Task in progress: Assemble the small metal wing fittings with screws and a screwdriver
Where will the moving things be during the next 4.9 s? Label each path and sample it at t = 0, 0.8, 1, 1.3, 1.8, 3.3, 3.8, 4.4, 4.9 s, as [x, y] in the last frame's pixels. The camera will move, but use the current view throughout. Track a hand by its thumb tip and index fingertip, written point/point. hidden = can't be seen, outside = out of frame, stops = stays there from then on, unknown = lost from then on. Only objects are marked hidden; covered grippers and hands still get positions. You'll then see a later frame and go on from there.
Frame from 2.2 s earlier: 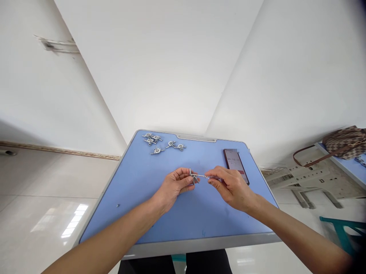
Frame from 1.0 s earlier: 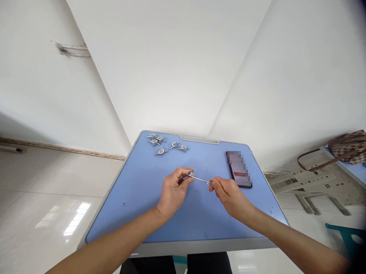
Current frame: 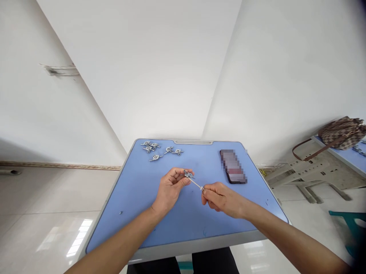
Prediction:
small clear-handled screwdriver: [202, 189] [196, 182] [198, 181] [200, 180] [196, 178] [192, 177] [188, 176] [206, 163] [203, 163]
metal wing fitting: [188, 175] [189, 176] [190, 179] [192, 182] [189, 179] [189, 176] [187, 173] [181, 168] [174, 162]
left hand: [190, 176]/[186, 174] [189, 178]/[187, 170] [192, 181]/[193, 176] [195, 182]/[191, 182] [192, 181]/[190, 178] [189, 174]/[191, 172] [187, 171]/[188, 169] [181, 163]/[181, 165] [175, 158]/[171, 160]
right hand: [205, 193]/[206, 207] [196, 181]/[195, 184] [199, 180]/[197, 184] [197, 181]/[198, 186] [196, 180]/[196, 188] [193, 180]/[193, 187] [188, 178]/[191, 182] [202, 163]/[199, 170] [200, 164]/[201, 172]

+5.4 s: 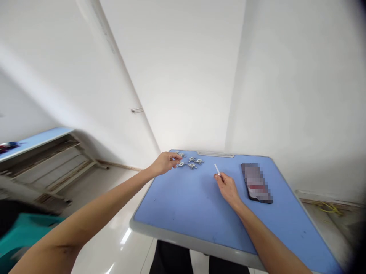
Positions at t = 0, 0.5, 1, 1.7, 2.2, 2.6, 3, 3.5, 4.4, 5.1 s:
small clear-handled screwdriver: [219, 174] [217, 174] [219, 175] [226, 171] [226, 171] [226, 171] [225, 171] [226, 176] [222, 183] [215, 167]
metal wing fitting: [178, 157] [178, 157] [178, 157] [178, 157] [178, 157] [178, 157] [180, 157] [203, 200] [210, 195] [205, 184]
left hand: [181, 164]/[182, 161] [156, 198]/[158, 203] [167, 195]/[171, 199] [216, 188]/[219, 188] [181, 150]/[183, 149] [181, 155]/[183, 153] [177, 158]/[179, 157] [196, 196]/[197, 198] [213, 199]/[214, 195] [201, 180]/[204, 179]
right hand: [217, 175]/[218, 183] [214, 176]/[215, 183] [215, 176]/[217, 183] [223, 172]/[223, 178] [222, 173]/[223, 179] [222, 173]/[222, 179] [222, 172]/[222, 179] [225, 178]/[225, 183] [222, 185]/[221, 183] [215, 182]/[212, 185]

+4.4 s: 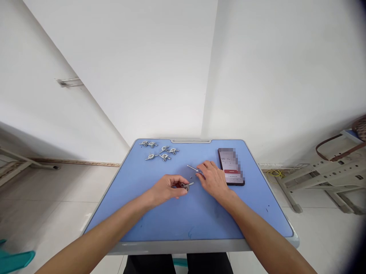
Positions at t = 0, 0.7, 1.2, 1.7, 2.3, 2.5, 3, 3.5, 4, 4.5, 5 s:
small clear-handled screwdriver: [197, 171] [194, 157] stops
metal wing fitting: [185, 186] [179, 175] [182, 178] [184, 177] [183, 177] [183, 176] [183, 177] [181, 177] [184, 179] [181, 178] [183, 182]
tiny metal screw: [191, 177] [188, 173] [186, 176] [189, 176] hidden hidden hidden [188, 177] [187, 180] stops
left hand: [187, 191]/[189, 186] [174, 171]/[178, 170] [179, 174]/[179, 174] [181, 176]/[180, 176] [181, 178]/[178, 177] [179, 175]/[177, 178] [180, 178]/[182, 174] [182, 180]/[182, 174] [182, 180]/[186, 174] [180, 179]/[184, 173] [185, 185]/[188, 180]
right hand: [198, 173]/[197, 170] [190, 172]/[187, 175] [187, 175]/[186, 179] [188, 175]/[188, 179] [190, 176]/[185, 179] [189, 177]/[185, 179] [188, 179]/[184, 183] [190, 176]/[186, 178] [187, 185]/[184, 189] [186, 181]/[185, 182] [184, 181]/[182, 182]

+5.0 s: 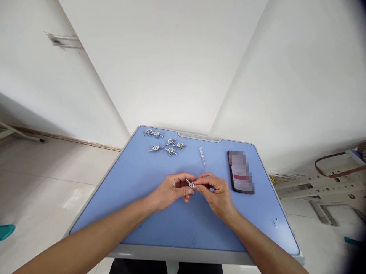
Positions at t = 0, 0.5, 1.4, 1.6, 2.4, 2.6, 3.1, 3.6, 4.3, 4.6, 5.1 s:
left hand: [196, 190]/[197, 183] [187, 190]/[190, 185] [187, 187]/[188, 188] [187, 186]/[188, 188] [186, 185]/[187, 187] [186, 185]/[187, 187] [186, 188]/[187, 188] [186, 191]/[186, 187] [187, 190]/[187, 189] [189, 189]/[189, 187] [189, 188]/[189, 187]

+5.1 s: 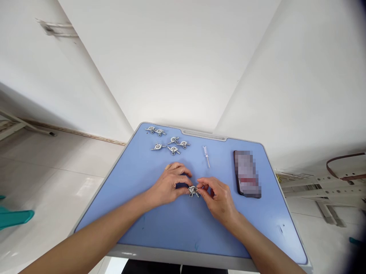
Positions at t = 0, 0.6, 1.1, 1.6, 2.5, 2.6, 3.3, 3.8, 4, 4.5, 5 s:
left hand: [192, 190]/[192, 189] [191, 188]/[192, 189] [191, 188]/[191, 190] [190, 186]/[188, 189] [194, 191]/[196, 185] [194, 190]/[196, 186] [194, 189]/[195, 190] [187, 189]/[197, 185] [195, 204]/[196, 189] [190, 202]/[186, 200] [191, 199]/[187, 196]
right hand: [200, 188]/[196, 182] [199, 189]/[195, 183] [199, 187]/[194, 182] [199, 187]/[190, 193] [202, 184]/[201, 180] [202, 185]/[200, 181] [200, 188]/[195, 185] [207, 186]/[202, 184] [208, 194]/[201, 192] [208, 194]/[204, 196] [199, 204]/[203, 203]

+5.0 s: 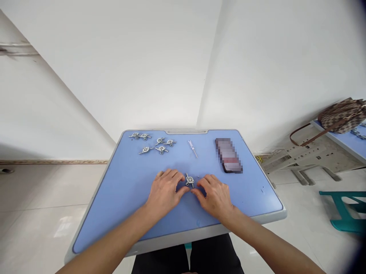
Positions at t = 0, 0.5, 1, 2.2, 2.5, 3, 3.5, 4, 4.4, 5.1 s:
left hand: [186, 185]/[182, 184] [186, 181]/[184, 185] [184, 184]/[183, 183] [180, 177]/[184, 182] [180, 177]/[183, 182] [181, 175]/[183, 182] [179, 175]/[182, 182] [180, 177]/[184, 179] [184, 177]/[184, 180] [181, 176]/[182, 180]
right hand: [193, 188]/[198, 187] [193, 185]/[195, 188] [193, 186]/[195, 188] [190, 183]/[190, 182] [190, 184]/[187, 177] [191, 181]/[188, 179] [185, 183]/[188, 176] [192, 183]/[189, 177] [191, 183]/[189, 179] [197, 179]/[196, 179]

